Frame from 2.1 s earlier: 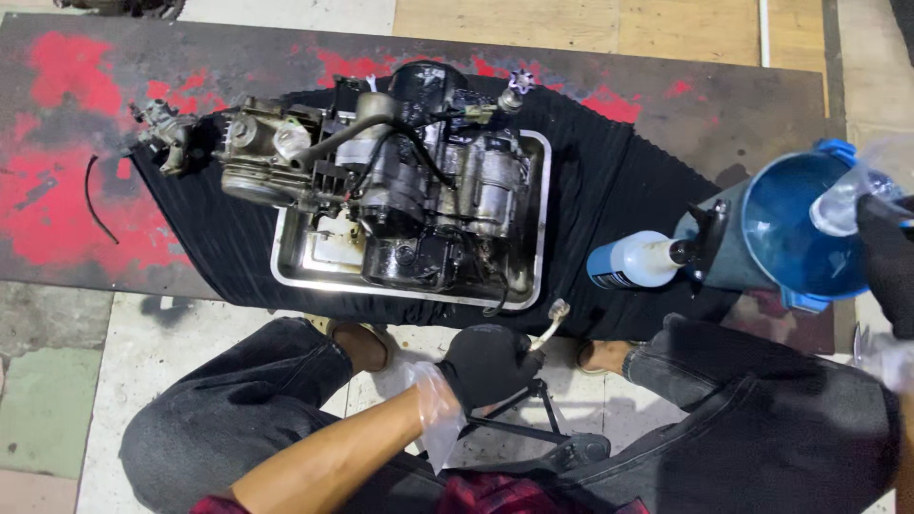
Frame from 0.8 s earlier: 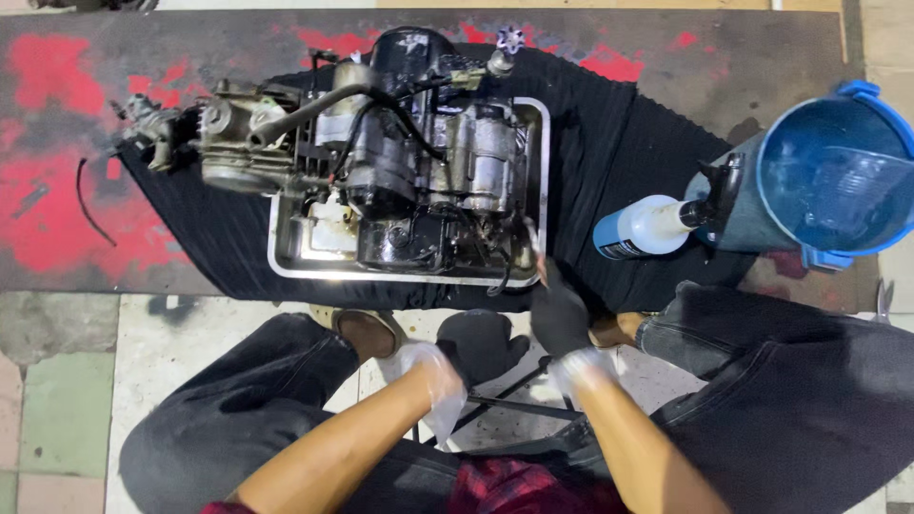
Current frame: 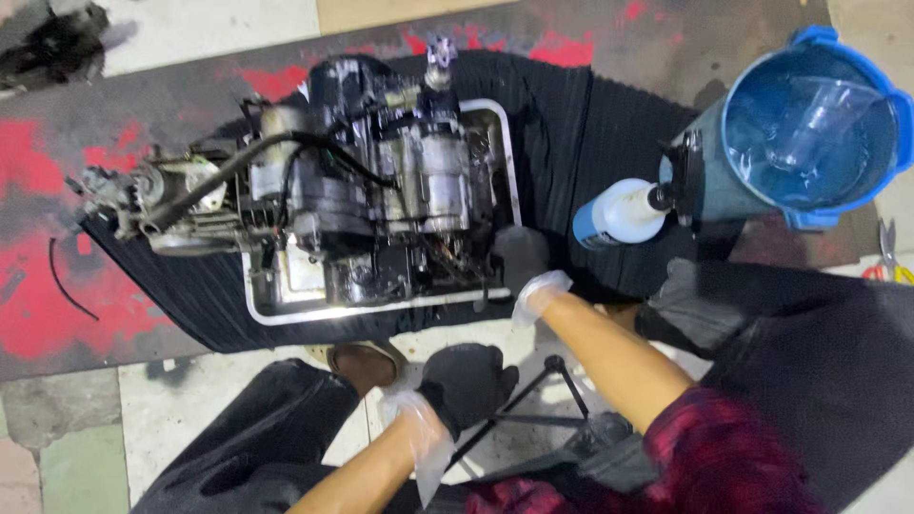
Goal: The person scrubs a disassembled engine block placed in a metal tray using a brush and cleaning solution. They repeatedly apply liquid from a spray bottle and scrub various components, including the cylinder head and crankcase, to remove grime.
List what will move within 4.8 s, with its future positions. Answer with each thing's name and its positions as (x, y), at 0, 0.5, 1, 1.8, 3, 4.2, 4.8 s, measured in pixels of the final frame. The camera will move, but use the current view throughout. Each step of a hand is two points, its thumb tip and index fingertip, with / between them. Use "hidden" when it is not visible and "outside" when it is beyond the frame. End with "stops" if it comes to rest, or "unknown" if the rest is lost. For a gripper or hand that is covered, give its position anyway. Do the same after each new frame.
white and orange toothbrush: hidden hidden hidden (506, 251) (483, 227) (489, 227) (478, 230)
left hand: (515, 373)/(492, 379) (515, 378)/(492, 387) (514, 383)/(491, 390) (432, 258)/(413, 234) (412, 268)/(400, 249) stops
right hand: (496, 246)/(497, 245) (491, 251)/(493, 251) (498, 273)/(503, 273) (515, 308)/(519, 256) (530, 214)/(551, 201) (539, 310)/(507, 221) (513, 278)/(482, 225)

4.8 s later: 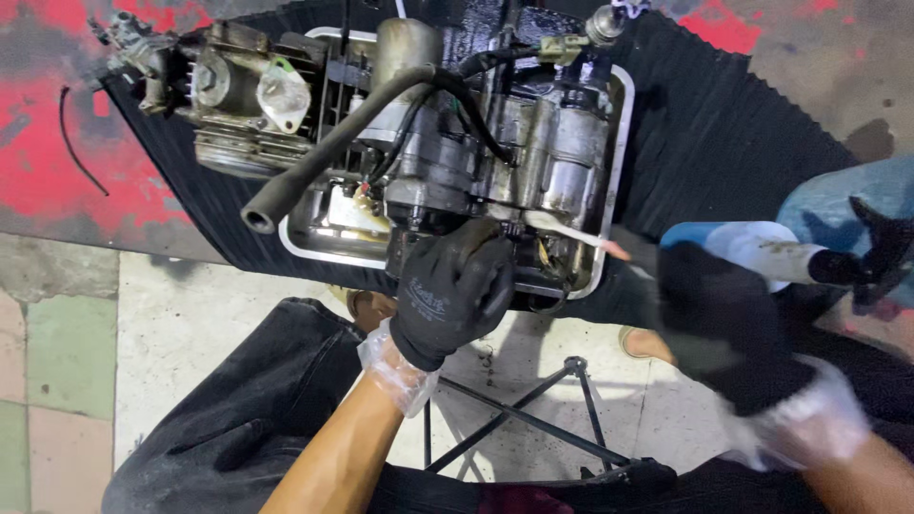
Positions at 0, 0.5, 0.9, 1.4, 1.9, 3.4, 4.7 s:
white and orange toothbrush: (588, 238) (545, 230) (594, 239) (572, 235) (612, 244) (587, 229) (481, 261)
right hand: (615, 305)/(600, 236) (625, 297)/(608, 257) (623, 313)/(629, 249) (611, 333)/(617, 244) (632, 323)/(637, 262) (613, 227)/(627, 226) (476, 291)/(465, 287)

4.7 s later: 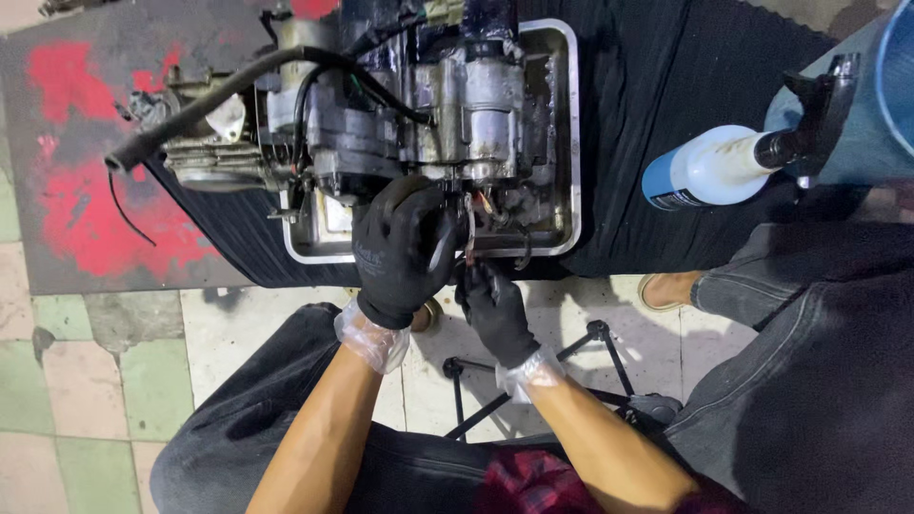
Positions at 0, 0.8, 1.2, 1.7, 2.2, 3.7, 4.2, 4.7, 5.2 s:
white and orange toothbrush: (470, 240) (483, 243) (498, 243) (470, 242) (473, 246) (543, 178) (519, 109) (477, 105) (446, 113)
motorcycle engine block: (357, 121) (358, 117) (361, 121) (374, 114) (377, 103) (347, 114) (348, 117) (354, 121) (349, 112)
left hand: (449, 215)/(433, 187) (414, 225)/(383, 201) (418, 230)/(387, 204) (446, 213)/(446, 171) (446, 210)/(447, 166) (439, 229)/(431, 175) (440, 228)/(435, 178) (441, 235)/(435, 182) (445, 235)/(430, 175)
right hand: (470, 270)/(460, 268) (494, 274)/(494, 279) (494, 293)/(473, 304) (482, 279)/(457, 305) (478, 288)/(468, 310) (619, 166)/(611, 179) (589, 156)/(564, 120) (534, 123)/(467, 70) (495, 177)/(471, 136)

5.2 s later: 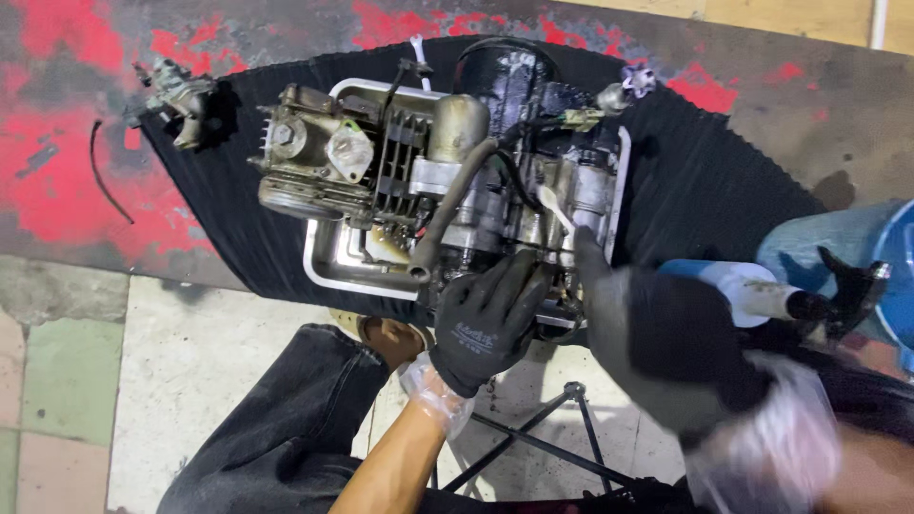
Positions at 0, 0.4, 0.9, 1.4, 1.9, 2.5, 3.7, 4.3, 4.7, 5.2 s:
white and orange toothbrush: (566, 221) (565, 206) (563, 225) (569, 187) (572, 224) (559, 212) (560, 259) (554, 277) (546, 268) (547, 293)
motorcycle engine block: (468, 186) (472, 188) (474, 190) (475, 186) (478, 196) (475, 196) (478, 194) (471, 203) (458, 207) (476, 207)
left hand: (528, 315)/(542, 270) (529, 321)/(543, 271) (529, 322)/(544, 273) (533, 328)/(546, 276) (537, 327)/(552, 280) (540, 327)/(550, 279) (544, 326)/(546, 279) (531, 329)/(533, 292) (520, 335)/(498, 331) (530, 331)/(514, 320)
right hand: (600, 289)/(583, 247) (591, 282)/(584, 238) (589, 298)/(590, 246) (583, 267)/(588, 217) (588, 295)/(591, 242) (572, 283)/(571, 239) (587, 328)/(578, 280) (573, 344)/(572, 297) (568, 332)/(563, 297) (560, 359)/(565, 307)

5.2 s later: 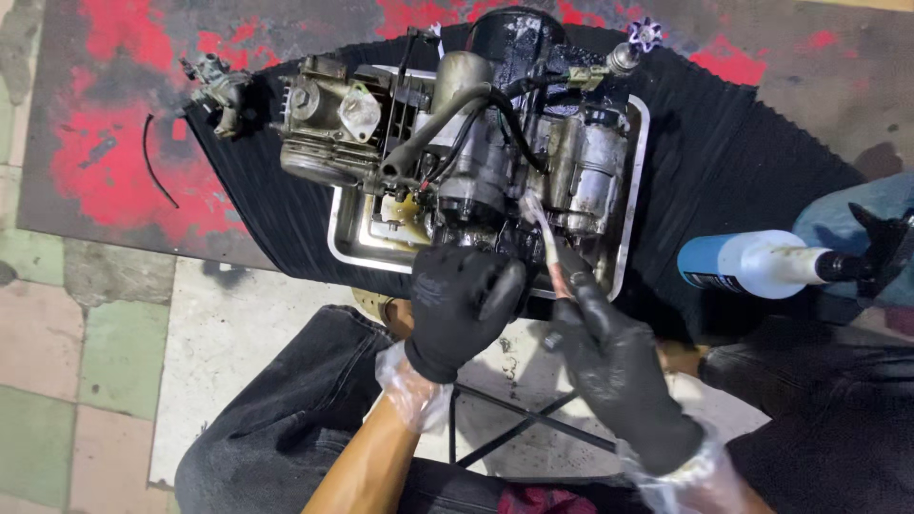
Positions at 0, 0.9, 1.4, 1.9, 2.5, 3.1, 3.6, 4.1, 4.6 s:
white and orange toothbrush: (550, 250) (457, 203) (460, 196) (488, 224) (488, 240) (505, 232) (510, 226) (510, 190) (506, 212)
left hand: (527, 278)/(512, 270) (453, 229)/(442, 239) (455, 223)/(446, 237) (482, 252)/(478, 285) (489, 302)/(467, 260) (501, 296)/(496, 239) (513, 277)/(501, 238) (511, 228)/(501, 188) (509, 269)/(501, 225)
right hand: (564, 315)/(570, 265) (542, 232)/(554, 161) (544, 230)/(558, 156) (544, 231)/(562, 155) (543, 235)/(558, 160) stops

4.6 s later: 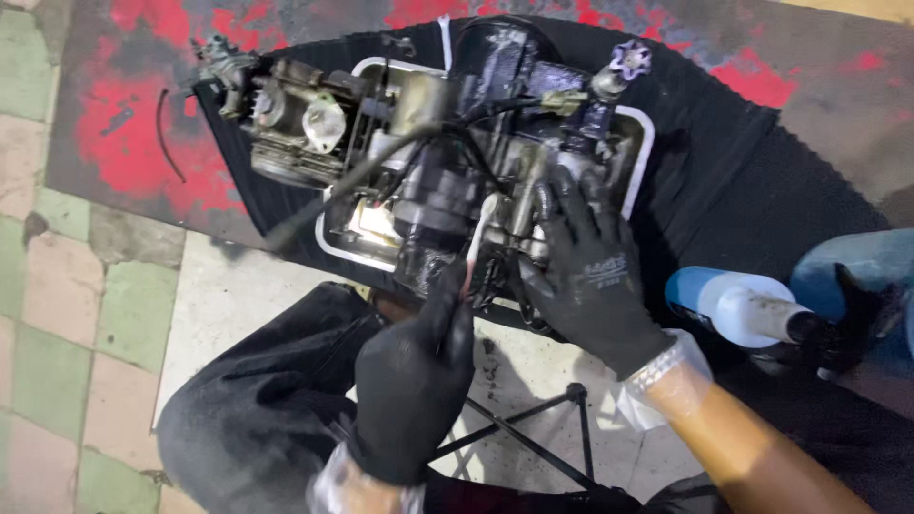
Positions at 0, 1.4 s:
white and orange toothbrush: (476, 246) (508, 237)
left hand: (472, 306)/(469, 258) (508, 290)/(503, 241)

